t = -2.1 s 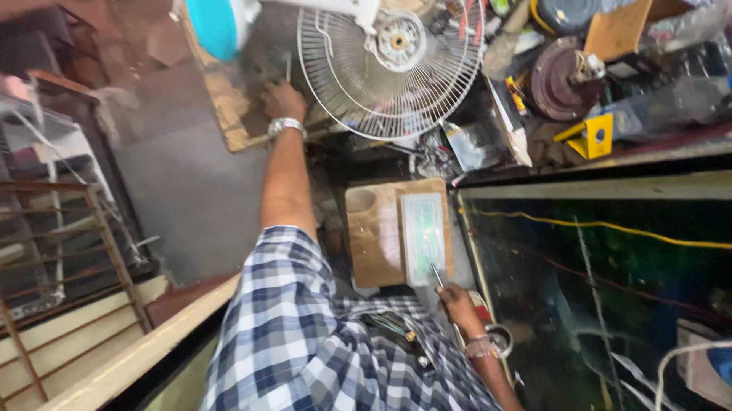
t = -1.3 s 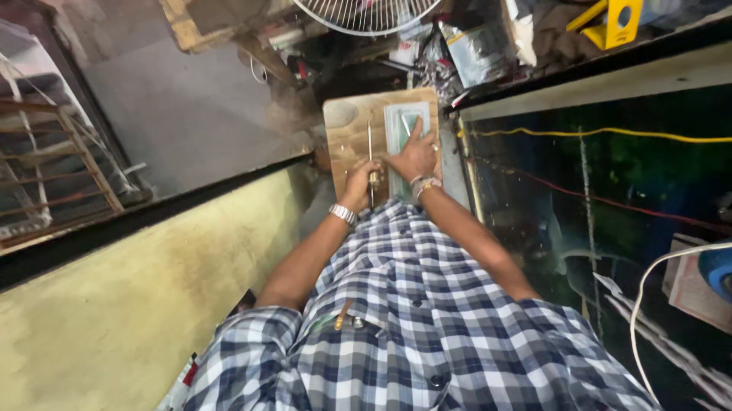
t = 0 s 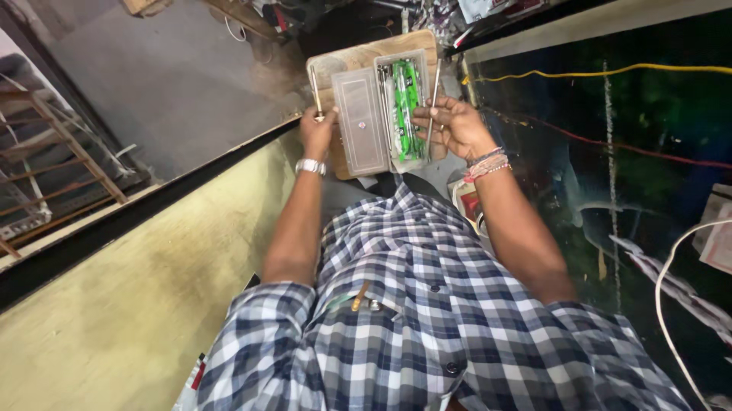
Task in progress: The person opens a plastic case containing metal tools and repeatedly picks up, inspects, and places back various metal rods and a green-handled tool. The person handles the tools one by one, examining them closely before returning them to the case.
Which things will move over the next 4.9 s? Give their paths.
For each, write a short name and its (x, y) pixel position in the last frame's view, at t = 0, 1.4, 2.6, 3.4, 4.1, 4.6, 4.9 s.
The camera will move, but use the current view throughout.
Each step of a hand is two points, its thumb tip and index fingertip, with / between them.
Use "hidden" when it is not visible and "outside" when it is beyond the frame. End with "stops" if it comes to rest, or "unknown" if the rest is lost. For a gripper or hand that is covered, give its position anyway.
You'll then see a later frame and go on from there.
metal shaft with brass-coloured rotor: (317, 98) (355, 73) (348, 111) (342, 134) (355, 109) (348, 106) (351, 94)
thin steel rod: (435, 100) (445, 87) (381, 125) (370, 110) (340, 109) stops
green packet with black labels: (403, 108) (403, 108) (365, 125) stops
left hand: (336, 109)/(328, 109) (365, 101)/(369, 78) (361, 125)/(361, 122) (358, 139)/(360, 136) (356, 124)/(356, 126) (355, 123)/(352, 123) (362, 109)/(362, 107)
right hand: (433, 112)/(428, 104) (431, 76)/(430, 73) (381, 142)/(386, 135) (362, 124)/(367, 124) (389, 137)/(383, 128) (384, 99)/(392, 78) (408, 115)/(418, 105)

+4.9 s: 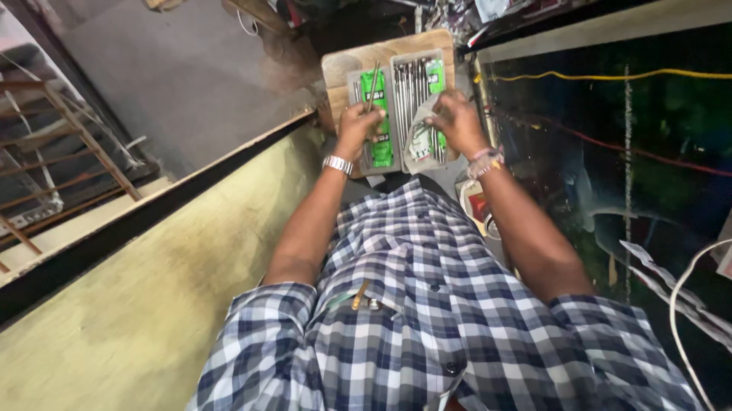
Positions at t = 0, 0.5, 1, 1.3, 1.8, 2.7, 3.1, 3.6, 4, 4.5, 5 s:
metal shaft with brass-coloured rotor: (371, 98) (373, 101) (360, 101) (358, 98) (371, 83) (394, 90) (399, 94) (363, 119) (396, 122) (371, 117) (343, 150)
whitish printed plastic packet: (422, 128) (413, 134) (413, 134) (413, 134) (413, 134) (413, 134) (413, 134) (413, 134) (412, 135) (422, 129) (375, 141)
thin steel rod: hidden hidden hidden hidden (456, 71) (410, 88) (416, 88) (426, 134) (424, 132) hidden hidden
left hand: (381, 114)/(381, 112) (384, 112)/(386, 110) (371, 108)/(373, 108) (370, 105)/(370, 105) (378, 100)/(392, 83) (401, 102)/(417, 77) (412, 109)/(425, 79) (384, 131)/(379, 134) (405, 135)/(403, 141) (384, 129)/(384, 132) (350, 149)/(352, 152)
right hand: (428, 121)/(439, 111) (404, 100)/(413, 101) (408, 75)/(402, 68) (419, 83)/(417, 71) (480, 1)/(477, 0) (423, 153)/(418, 141) (422, 154)/(419, 140) (432, 173)/(438, 168) (412, 173)/(428, 156) (424, 150)/(435, 153) (379, 154)/(388, 149)

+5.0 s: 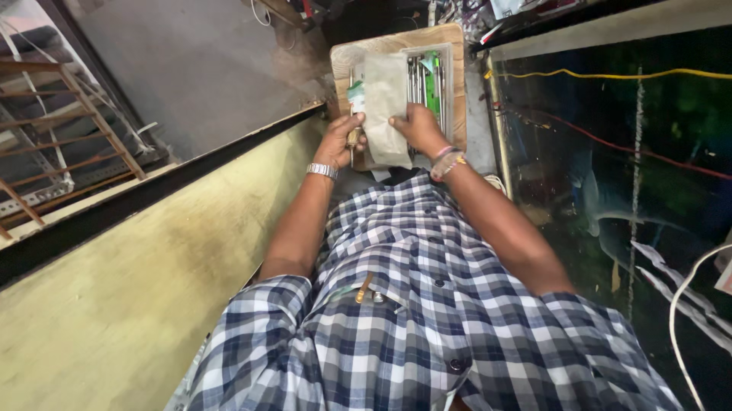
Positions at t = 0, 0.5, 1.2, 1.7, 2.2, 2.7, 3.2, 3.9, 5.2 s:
metal shaft with brass-coloured rotor: (352, 118) (356, 104) (371, 99) (376, 100) (372, 99) (380, 95) (396, 99) (388, 108) (399, 86)
green packet of steel rods: (431, 91) (431, 91) (431, 91) (431, 91) (432, 92) (426, 111) (437, 104) (443, 117) (431, 120)
thin steel rod: hidden hidden hidden hidden hidden hidden hidden (446, 147) (416, 85)
left hand: (360, 116)/(361, 121) (370, 106)/(371, 115) (382, 112)/(381, 111) (387, 113)/(386, 118) (384, 109)/(383, 112) (392, 107)/(390, 113) (409, 107)/(405, 111) (400, 105)/(398, 111) (408, 80)/(423, 68)
right hand: (389, 122)/(398, 117) (412, 134)/(417, 115) (426, 130)/(418, 124) (416, 137)/(431, 107) (427, 122)/(435, 118) (435, 117)/(439, 113) (442, 129)/(435, 120) (449, 170)/(457, 159) (435, 148)/(432, 135)

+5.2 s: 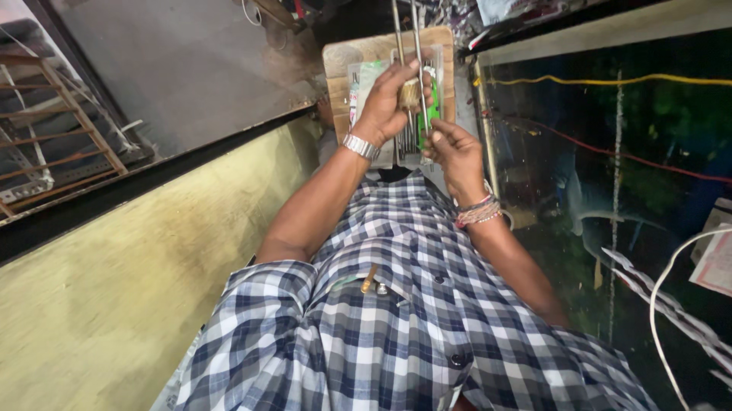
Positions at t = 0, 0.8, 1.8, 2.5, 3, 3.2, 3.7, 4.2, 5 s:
metal shaft with brass-coloured rotor: (404, 71) (406, 73) (433, 133) (415, 128) (430, 106) (425, 113) (418, 108) (379, 88) (367, 86)
green packet of steel rods: (431, 105) (431, 105) (439, 108) (431, 111) (430, 101) (427, 102) (420, 103) (476, 103) (448, 106)
thin steel rod: (420, 71) (422, 73) (460, 195) (432, 149) hidden hidden hidden hidden hidden
left hand: (413, 65)/(428, 54) (416, 71)/(432, 57) (440, 155)/(429, 157) (421, 143)/(413, 147) (435, 128)/(432, 130) (427, 132)/(422, 137) (424, 126)/(420, 129) (390, 104)/(386, 106) (379, 87)/(374, 93)
right hand: (435, 136)/(431, 123) (429, 136)/(429, 124) (479, 241)/(477, 237) (430, 154)/(455, 149) (430, 150)/(442, 127) (417, 147)/(431, 139) (423, 152)/(445, 129) (470, 140)/(481, 136) (465, 118)/(468, 104)

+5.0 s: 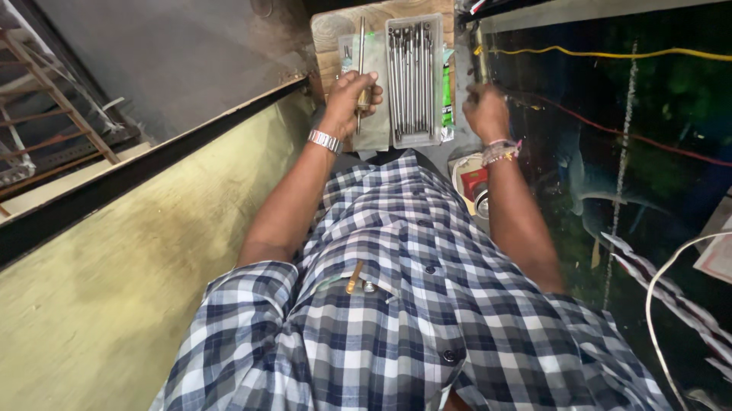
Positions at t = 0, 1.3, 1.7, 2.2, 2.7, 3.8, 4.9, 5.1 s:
metal shaft with brass-coloured rotor: (360, 75) (357, 65) (369, 65) (376, 79) (368, 78) (367, 73) (365, 71) (364, 67)
left hand: (373, 76)/(368, 82) (368, 72)/(368, 73) (384, 76)/(378, 76) (392, 88)/(386, 87) (383, 89)/(377, 89) (380, 82)/(375, 83) stops
right hand: (466, 104)/(470, 88) (439, 24)/(435, 18) (419, 48)/(407, 35) (415, 50)/(396, 37) (417, 46)/(400, 34) (422, 55)/(407, 33) (435, 49)/(420, 35) (423, 52)/(419, 34)

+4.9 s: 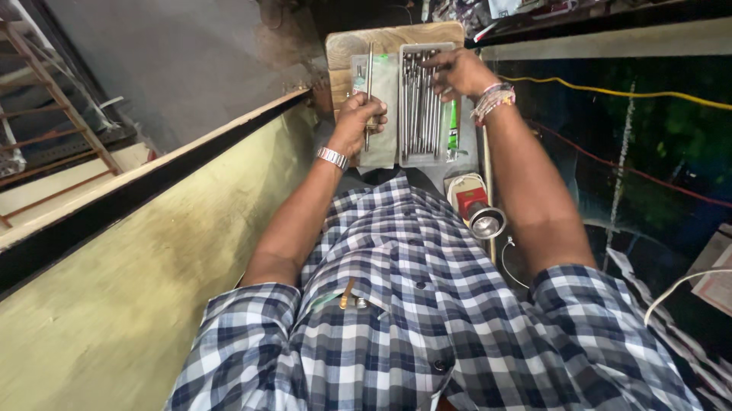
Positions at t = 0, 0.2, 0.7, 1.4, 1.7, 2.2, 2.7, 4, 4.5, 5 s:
thin steel rod: hidden (433, 103) (448, 98) (439, 103) hidden hidden hidden hidden hidden hidden
thin steel rod: hidden hidden hidden hidden hidden hidden (428, 99) (442, 116) hidden hidden
right hand: (437, 79)/(423, 65) (425, 81)/(422, 65) (463, 70)/(460, 56) (448, 65)/(449, 62) (447, 73)/(452, 78) (433, 78)/(436, 65) (430, 66)/(429, 51) (468, 91)/(446, 73) (439, 81)/(430, 62) (426, 75)/(416, 52)

